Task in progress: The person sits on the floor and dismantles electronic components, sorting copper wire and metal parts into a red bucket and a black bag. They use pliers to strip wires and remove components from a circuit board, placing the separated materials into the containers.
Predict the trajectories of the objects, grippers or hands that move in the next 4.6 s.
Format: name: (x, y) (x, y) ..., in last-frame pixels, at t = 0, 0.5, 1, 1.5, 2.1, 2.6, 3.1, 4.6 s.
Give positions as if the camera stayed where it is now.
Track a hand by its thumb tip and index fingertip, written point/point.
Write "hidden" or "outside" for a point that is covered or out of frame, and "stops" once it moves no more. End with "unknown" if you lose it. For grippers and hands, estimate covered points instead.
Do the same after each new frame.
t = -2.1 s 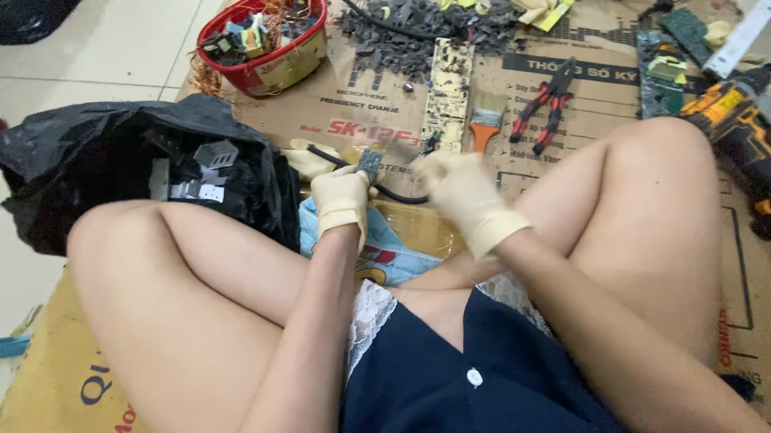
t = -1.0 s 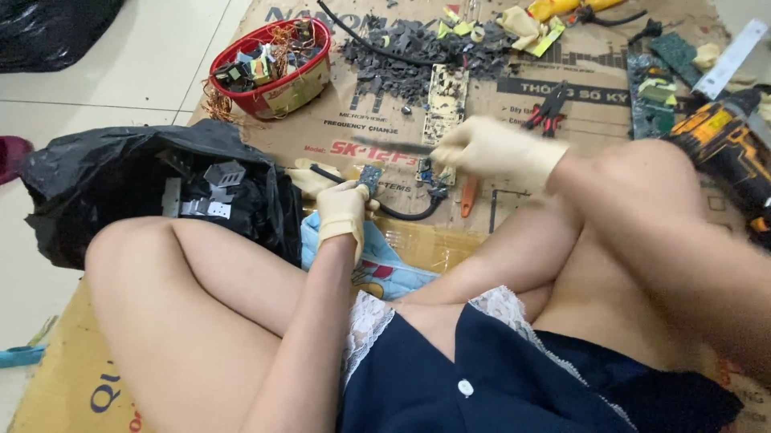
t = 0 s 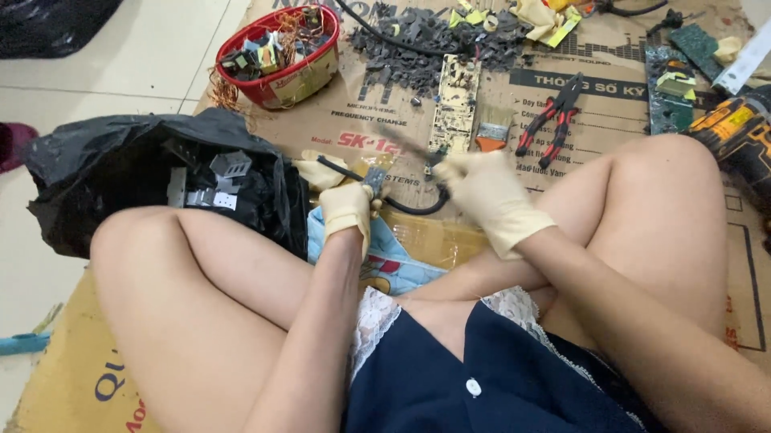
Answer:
yellow-handled knife: (431, 159) (450, 145) (454, 149) (519, 124) (539, 137) stops
small speckled blue-gray metal plate: (375, 179) (372, 165) (262, 22) hidden hidden (253, 64) stops
left hand: (366, 193)/(373, 197) (351, 170)/(364, 165) (291, 24)/(258, 29) (311, 122)/(298, 124) (311, 134)/(309, 145) (305, 137)/(311, 144) (306, 142)/(312, 145) (257, 141)/(251, 120)
right hand: (439, 173)/(438, 171) (456, 167)/(457, 170) (455, 163)/(461, 170) (519, 143)/(522, 142) (349, 110)/(345, 104) unknown

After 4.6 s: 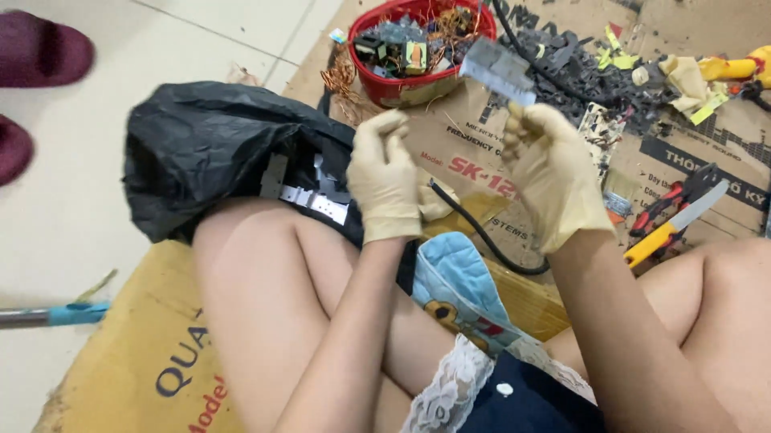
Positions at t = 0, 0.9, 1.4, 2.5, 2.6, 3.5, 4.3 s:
red oval bucket: (417, 54) (417, 54) (417, 54) (557, 148) (564, 182) (550, 216) (550, 216)
black plastic bag: (241, 162) (278, 203) (311, 206) (302, 176) stops
gray finned metal bracket: hidden hidden hidden hidden hidden (512, 217) (535, 205)
left hand: (391, 143)/(398, 120) (311, 217)/(313, 199) (322, 186)/(319, 177) (425, 217)/(439, 217) (432, 223)/(443, 224) (532, 252)/(530, 241) (549, 256)/(547, 253)
right hand: (526, 105)/(511, 99) (378, 220)/(394, 184) (432, 131)/(434, 146) (577, 180)/(565, 183) (584, 215)/(572, 218) (507, 204)/(517, 195) (555, 189)/(558, 194)

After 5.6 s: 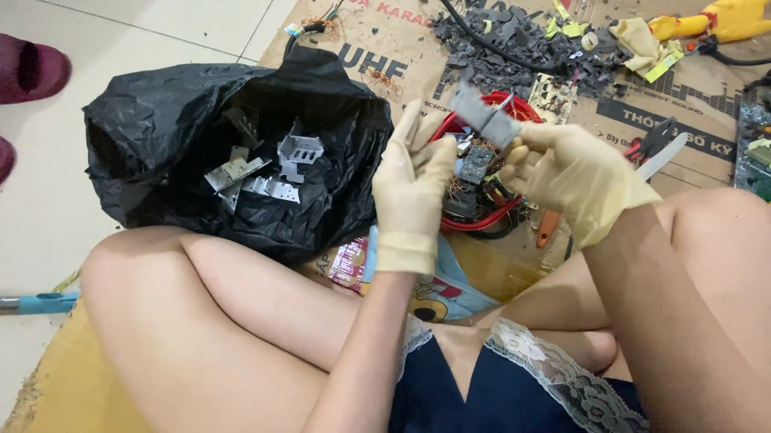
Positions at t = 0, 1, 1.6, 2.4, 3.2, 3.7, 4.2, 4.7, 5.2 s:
red oval bucket: (482, 166) (487, 170) (483, 202) (488, 195) stops
copper wire bundle: (426, 138) (426, 138) (426, 138) (426, 138) (426, 138) (352, 105) (340, 99) (360, 118) (355, 101)
left hand: (453, 142)/(418, 106) (416, 134)/(431, 122) (413, 111)/(408, 118) (437, 142)/(436, 125) (351, 153)/(374, 123) (334, 129)/(325, 109) (315, 114)/(313, 94) (336, 120)/(336, 102) (343, 98)/(335, 86)
right hand: (523, 126)/(508, 123) (541, 178)/(540, 187) (534, 197)/(533, 215) (557, 134)/(572, 141) (582, 100)/(582, 94) (545, 110)/(539, 101) (534, 102)/(537, 106) (528, 139)/(533, 137) (564, 149)/(555, 154)

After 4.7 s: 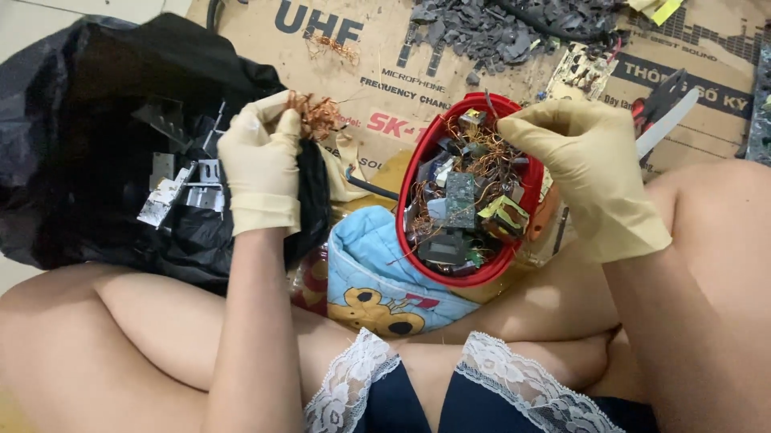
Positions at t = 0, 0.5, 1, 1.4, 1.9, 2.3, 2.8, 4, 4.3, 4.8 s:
copper wire bundle: (316, 115) (310, 92) (336, 107) stops
small silver metal piece: (436, 209) (436, 209) (436, 209) (436, 209) (387, 166) hidden hidden hidden hidden hidden
long perforated metal strip: hidden hidden hidden hidden hidden hidden hidden (499, 120) (539, 103) (539, 111)
left hand: (291, 117)/(288, 97) (295, 91)/(285, 77) (394, 176)/(399, 173) (423, 209)/(402, 189) (355, 166)/(349, 181) (259, 163)/(204, 154) (294, 176)/(264, 164) (412, 169)/(419, 146) (424, 146)/(413, 95) (436, 122)/(416, 105)
right hand: (511, 126)/(517, 122) (554, 133)/(543, 139) (535, 162)/(528, 143) (495, 212)/(498, 201) (463, 147)/(460, 140) (429, 167)/(441, 140) (430, 174)/(430, 150) (498, 126)/(502, 101) (595, 93)/(610, 70) (606, 106)/(602, 98)

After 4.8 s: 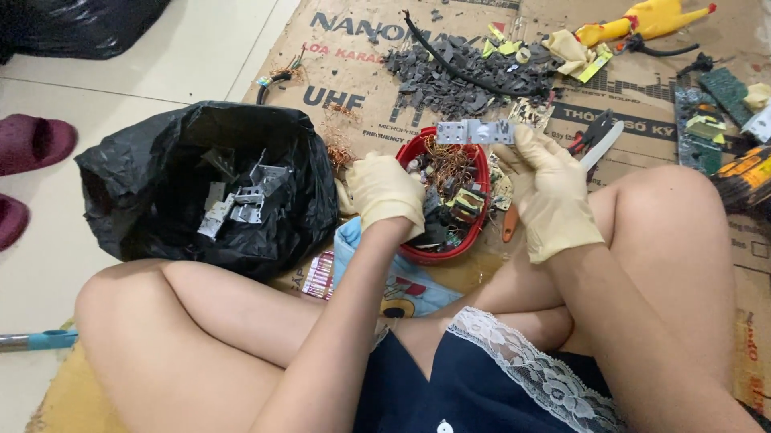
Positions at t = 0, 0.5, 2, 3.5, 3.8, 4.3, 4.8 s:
long perforated metal strip: (476, 132) (479, 139) (235, 171) hidden hidden hidden hidden
black transformer: (431, 220) (431, 220) (431, 220) (379, 157) (370, 163) (355, 152) (362, 161)
left hand: (407, 147)/(394, 139) (370, 160)/(370, 153) (294, 194)/(290, 184) (364, 140)/(353, 162) (358, 150)/(346, 172) (328, 145)/(343, 165) (343, 146)/(337, 171)
right hand: (519, 124)/(521, 122) (524, 138)/(523, 140) (501, 143)/(490, 128) (449, 200)/(438, 189) (413, 194)/(417, 181) (450, 153)/(458, 151) (413, 200)/(415, 193)

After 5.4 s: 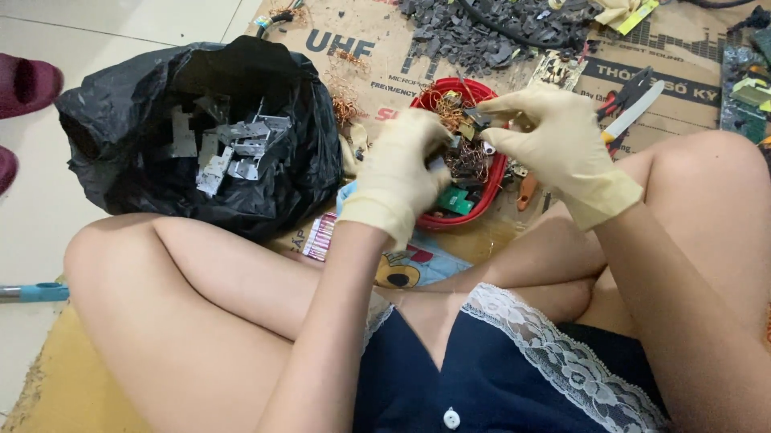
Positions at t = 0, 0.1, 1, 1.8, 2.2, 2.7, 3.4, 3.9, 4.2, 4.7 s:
black transformer: (436, 154) (435, 153) (429, 145) hidden hidden (432, 192) (439, 197) (442, 196) (437, 190) (432, 196)
left hand: (443, 171)/(441, 134) (451, 205)/(458, 144) (416, 159)/(419, 138) (381, 155)/(409, 136) (436, 153)/(439, 135) (435, 202)/(436, 171) (449, 209)/(433, 186) (440, 213)/(435, 180) (436, 205)/(428, 176) (432, 209)/(426, 178)
right hand: (488, 133)/(482, 106) (503, 131)/(500, 111) (479, 165)/(478, 150) (418, 154)/(426, 115) (467, 147)/(458, 129) (472, 131)/(471, 112) (452, 183)/(464, 142) (489, 136)/(496, 112) (457, 180)/(449, 168) (450, 183)/(455, 152)

